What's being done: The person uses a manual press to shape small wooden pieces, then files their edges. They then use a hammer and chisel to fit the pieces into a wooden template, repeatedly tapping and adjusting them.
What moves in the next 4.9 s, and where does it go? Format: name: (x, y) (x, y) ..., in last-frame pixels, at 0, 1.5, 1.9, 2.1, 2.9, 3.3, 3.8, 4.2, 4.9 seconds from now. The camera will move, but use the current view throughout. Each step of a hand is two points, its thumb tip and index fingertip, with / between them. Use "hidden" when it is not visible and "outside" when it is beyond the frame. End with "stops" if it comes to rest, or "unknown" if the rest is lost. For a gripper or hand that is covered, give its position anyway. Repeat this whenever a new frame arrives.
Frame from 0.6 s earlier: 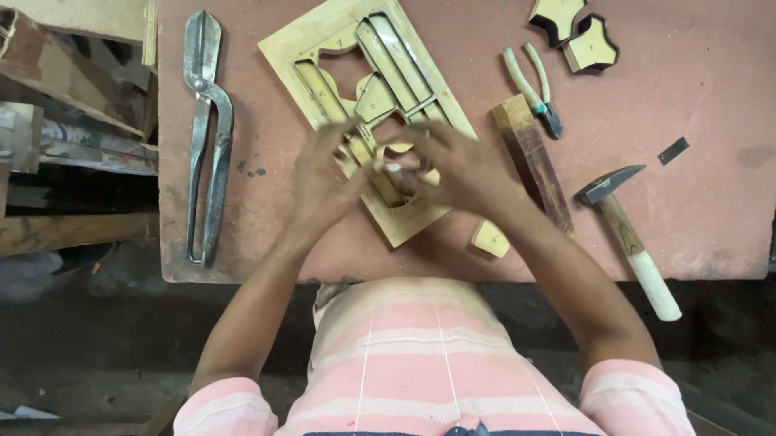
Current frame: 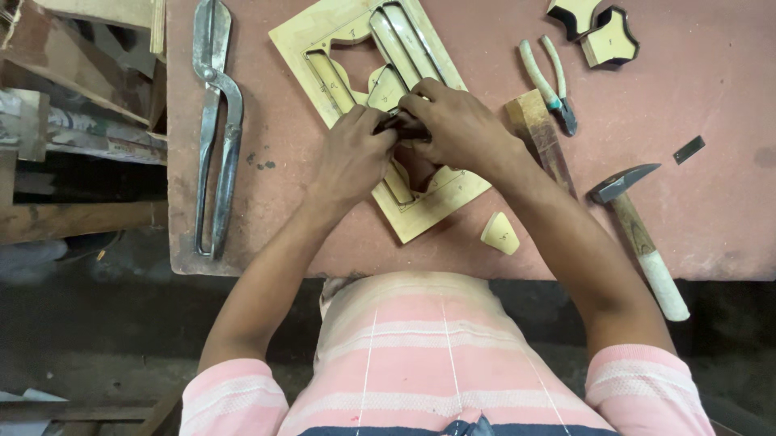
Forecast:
long dark wooden block: (542, 148) (548, 176) (478, 182) (447, 183) (426, 137) (520, 136) (512, 125) stops
small pale wooden wedge piece: (500, 234) (500, 234) (500, 234) (500, 234) (500, 234) (500, 234) (500, 234) (505, 192) (394, 110)
bent dark metal strip: (395, 122) (407, 135) (406, 134) (403, 134) (401, 135) (402, 126) (402, 126) (402, 126) hidden
left hand: (387, 144)/(392, 138) (376, 147)/(382, 142) (379, 153)/(383, 144) (379, 153)/(383, 143) (375, 150)/(385, 138) (404, 228)/(396, 143) (404, 231)/(409, 154) (402, 234)/(407, 160) (404, 227)/(394, 166)
right hand: (411, 142)/(404, 103) (548, 214)/(559, 192) (485, 234)/(517, 181) (471, 231)/(489, 178) (459, 187)/(472, 129) (521, 190)/(527, 161) (487, 252)/(498, 204) (483, 209)/(498, 173) (406, 122)/(386, 91)

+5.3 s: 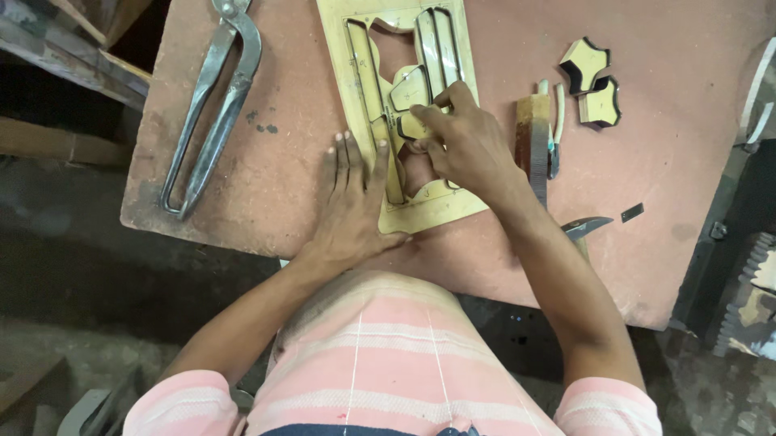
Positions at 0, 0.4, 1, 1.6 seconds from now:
wooden template board with cutouts: (400, 104) (395, 112) (389, 116) (393, 125)
long dark wooden block: (532, 163) (532, 163) (542, 186) (506, 203)
small pale wooden wedge piece: (416, 125) (419, 133) (424, 136) (434, 145)
left hand: (408, 238)/(379, 141) (419, 239)/(387, 150) (407, 158)/(418, 126) (405, 152)/(420, 141)
right hand: (421, 142)/(413, 112) (419, 147)/(425, 103) (532, 210)/(522, 208) (473, 235)/(500, 200)

